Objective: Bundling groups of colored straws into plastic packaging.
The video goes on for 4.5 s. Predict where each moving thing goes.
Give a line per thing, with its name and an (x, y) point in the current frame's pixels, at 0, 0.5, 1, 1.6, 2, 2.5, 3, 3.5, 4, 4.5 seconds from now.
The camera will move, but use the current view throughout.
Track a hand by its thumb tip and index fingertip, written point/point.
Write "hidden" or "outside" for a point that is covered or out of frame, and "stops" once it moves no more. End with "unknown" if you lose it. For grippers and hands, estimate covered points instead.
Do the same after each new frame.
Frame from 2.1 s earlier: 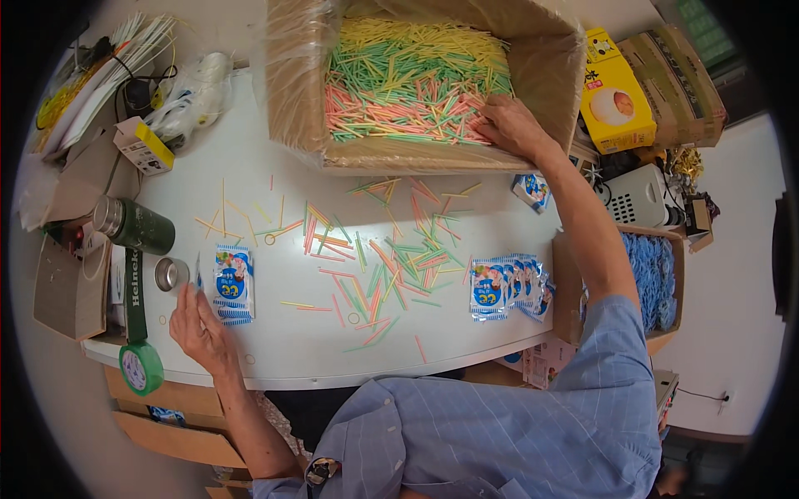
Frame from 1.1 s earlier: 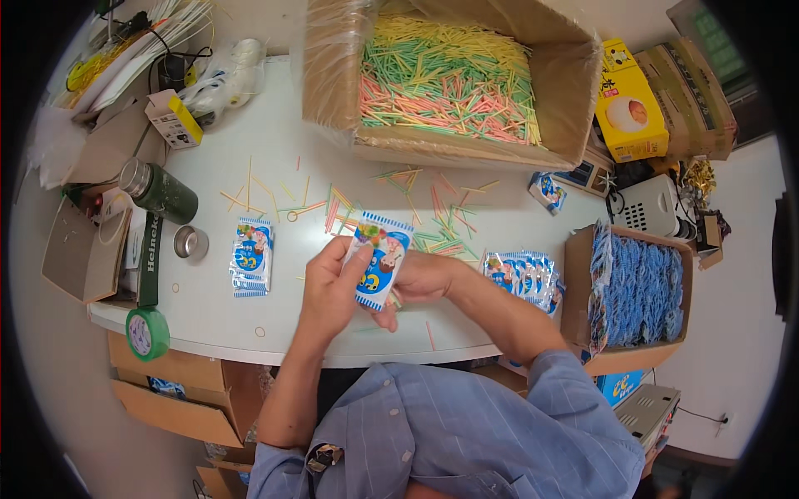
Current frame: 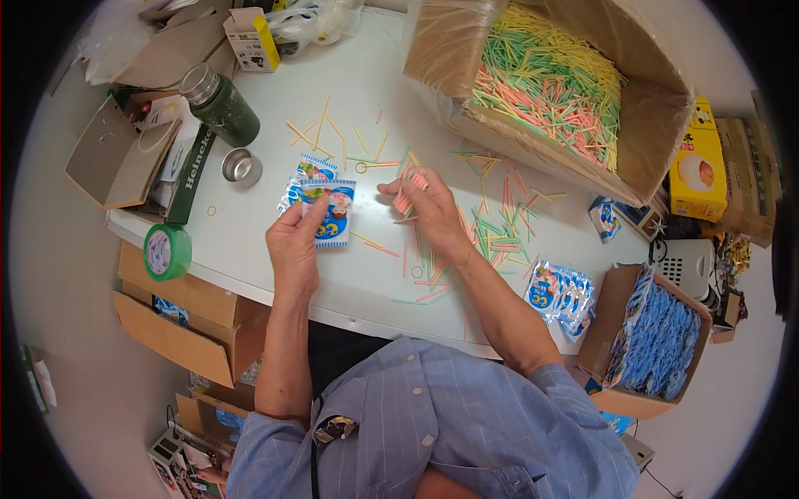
blue and white plastic packet: (325, 212) (359, 232) (391, 254) (393, 244) (386, 243) (531, 277) (542, 295) (537, 291) (545, 294) (547, 293)
blue and white plastic packet: (307, 178) (307, 178) (307, 178) (307, 178) (307, 178) (310, 192) (311, 194) (292, 185) (306, 187) (299, 187)
bundle of colored straws: (409, 191) (431, 180) (429, 193) (412, 205) hidden hidden hidden hidden hidden hidden
left hand: (317, 199)/(323, 194) (353, 214)/(362, 219) (384, 237)/(394, 243) (389, 232)/(395, 220) (383, 233)/(383, 224) (309, 185)/(283, 173) (288, 187)/(280, 188) (272, 190)/(274, 188) (280, 194)/(286, 191) (273, 195)/(278, 191)
right hand: (404, 184)/(397, 182) (441, 159)/(430, 155) (437, 178)/(426, 167) (421, 188)/(398, 181) (405, 222)/(386, 199) (530, 264)/(534, 248) (556, 283)/(576, 266) (544, 296)/(558, 298) (561, 288)/(567, 283) (596, 157)/(595, 146)

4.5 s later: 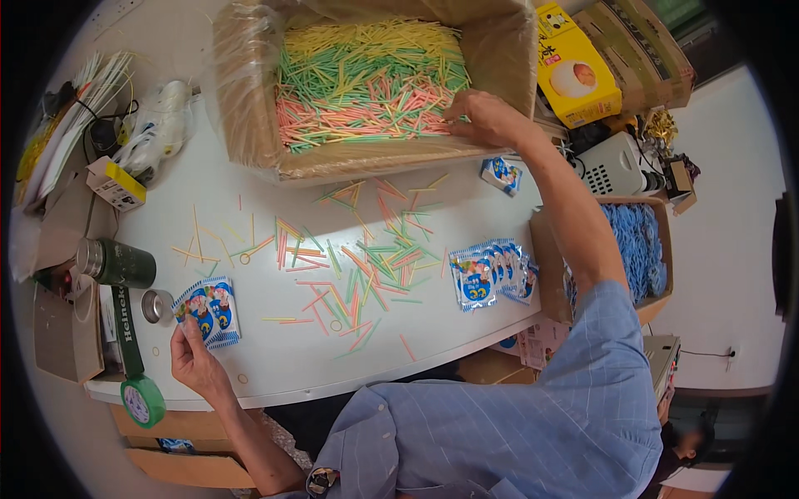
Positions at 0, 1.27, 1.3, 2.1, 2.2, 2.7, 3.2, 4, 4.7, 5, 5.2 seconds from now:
blue and white plastic packet: (197, 311) (205, 304) (203, 303) (205, 327) (197, 330) (238, 318) (276, 328) (299, 328) (299, 321) (296, 326) (326, 314)
bundle of colored straws: (452, 121) (471, 86) (473, 86) (302, 269) (287, 281) (299, 266) (296, 263) (287, 292) (289, 287) hidden hidden
left hand: (187, 322)/(191, 314) (193, 312)/(198, 307) (193, 314)/(197, 308) (200, 328)/(198, 316) (191, 332)/(190, 320) (236, 314)/(242, 310) (271, 321)/(282, 322) (290, 321)/(301, 318) (296, 317)/(298, 303) (287, 317)/(290, 310) (272, 313)/(264, 313)
right hand: (455, 126)/(450, 115) (461, 78)/(460, 89) (458, 80)/(455, 90) (290, 289)/(287, 294) (282, 287)/(277, 284) (290, 257)/(284, 268) (300, 237)/(286, 250) (290, 270)/(278, 282) (289, 276)/(268, 280) (300, 311)/(276, 283) (333, 312)/(326, 295)

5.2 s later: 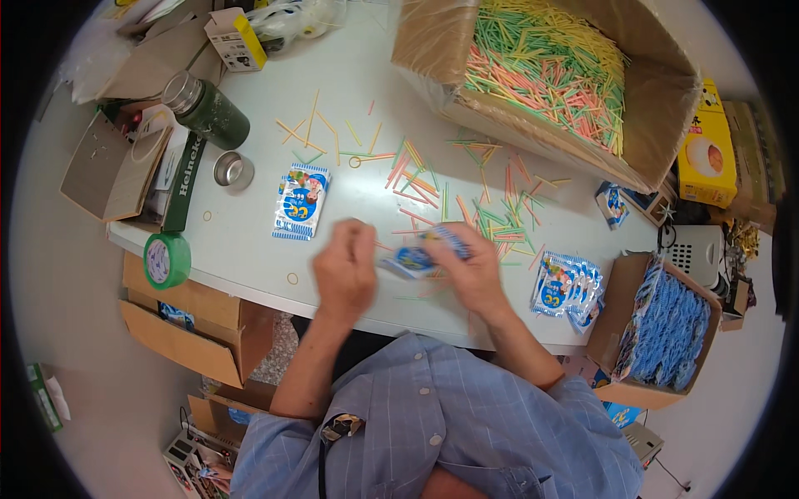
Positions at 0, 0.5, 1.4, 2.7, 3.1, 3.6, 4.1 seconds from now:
blue and white plastic packet: (424, 252) (547, 285) (538, 286) stops
blue and white plastic packet: (301, 200) (298, 200) (280, 191) (400, 231) (267, 222) (277, 215) (308, 210)
bundle of colored straws: hidden hidden (585, 119) (402, 282) (378, 199) (365, 205) (410, 179)
left hand: (364, 227)/(353, 224) (295, 197)/(276, 191) (260, 200)/(258, 198) (375, 213)/(381, 207) (254, 208)/(262, 194) (257, 209)/(273, 196) (304, 203)/(309, 200)
right hand: (429, 253)/(428, 234) (540, 278)/(554, 255) (582, 127)/(584, 114) (379, 252)/(383, 277) (367, 208)/(365, 210) (357, 208)/(352, 206) (409, 169)/(400, 165)

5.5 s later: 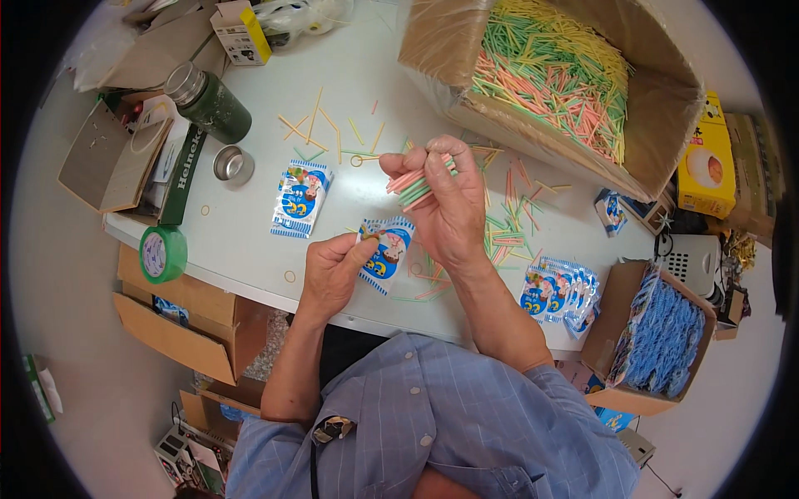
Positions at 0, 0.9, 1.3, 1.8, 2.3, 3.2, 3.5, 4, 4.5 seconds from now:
blue and white plastic packet: (383, 252) (386, 250) (382, 243) (395, 241) (399, 236) (506, 280) (535, 288) hidden hidden
bundle of colored straws: (421, 182) (410, 201) (401, 202) (408, 198) hidden hidden hidden hidden hidden
left hand: (371, 242)/(383, 242) (375, 238)/(388, 237) (376, 231)/(385, 227) (393, 229)/(396, 219) (399, 223)/(402, 209) (454, 285)/(452, 269) (527, 314)/(525, 292) (541, 294)/(531, 283) (537, 291)/(534, 275)
right hand: (438, 159)/(431, 145) (417, 188)/(404, 180) (414, 175)/(391, 180) (418, 180)/(402, 190) (406, 196)/(388, 191) (503, 273)/(496, 262) (546, 289)/(559, 285) (581, 285)/(583, 303) (561, 292)/(572, 282)

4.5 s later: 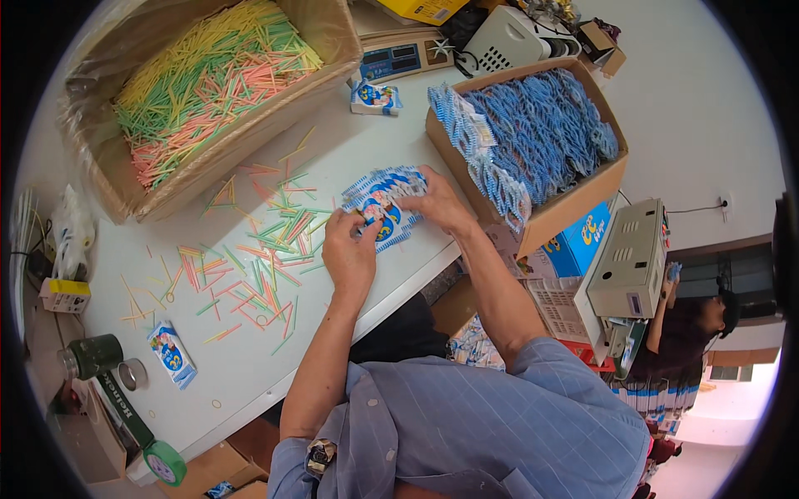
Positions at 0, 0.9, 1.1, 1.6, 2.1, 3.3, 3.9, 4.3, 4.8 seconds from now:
stack of filled blue packets: (385, 203) (404, 220) (401, 213) (391, 217) (392, 206) (459, 202) (501, 153) (515, 159) (511, 146)
left hand: (376, 225)/(360, 218) (404, 239)/(360, 191) (390, 236)/(354, 178) (390, 243)/(363, 188) (392, 248)/(362, 182) (440, 201)/(468, 151) (466, 154)/(498, 114) (508, 190)/(523, 125) (511, 166)/(505, 106)
right hand: (397, 203)/(403, 184) (416, 233)/(411, 202) (416, 231)/(402, 191) (398, 242)/(394, 195) (403, 238)/(394, 186) (456, 222)/(490, 160) (498, 184)/(516, 138) (509, 191)/(523, 140) (529, 149)/(519, 135)

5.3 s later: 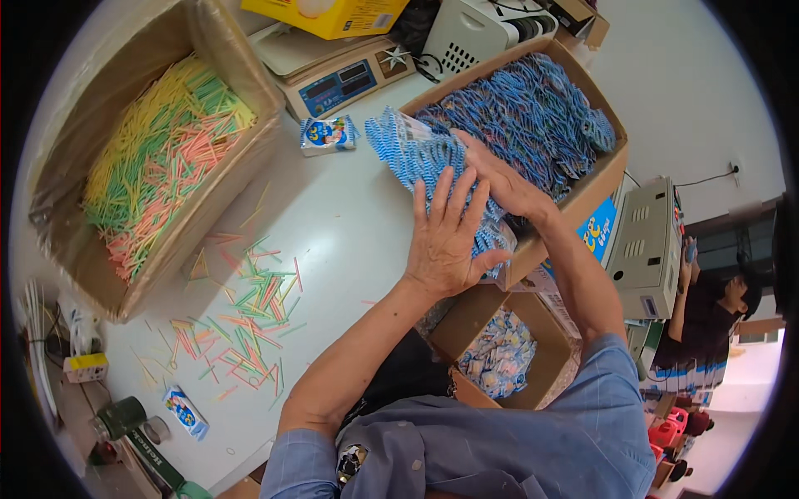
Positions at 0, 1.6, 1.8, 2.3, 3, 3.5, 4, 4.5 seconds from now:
stack of filled blue packets: (437, 168) (438, 193) stops
single pink straw: (370, 302) (373, 300) (348, 316) (313, 313) hidden hidden hidden hidden
bundle of colored straws: hidden (247, 323) (247, 323) (247, 323) (256, 298) (245, 307) (228, 319) (225, 348)
left hand: (508, 258)/(480, 187) (297, 399)/(291, 398) (329, 374)/(326, 370) (289, 389)/(256, 383) (262, 298)/(259, 297) (256, 308)/(245, 294) (205, 324)/(202, 309) (205, 312)/(219, 294)
right hand: (477, 158)/(460, 133) (393, 292)/(395, 283) (364, 311)/(365, 306) (329, 312)/(332, 307) (278, 288)/(294, 289) (261, 293)/(280, 281) (244, 309)/(256, 301) (225, 332)/(228, 341)

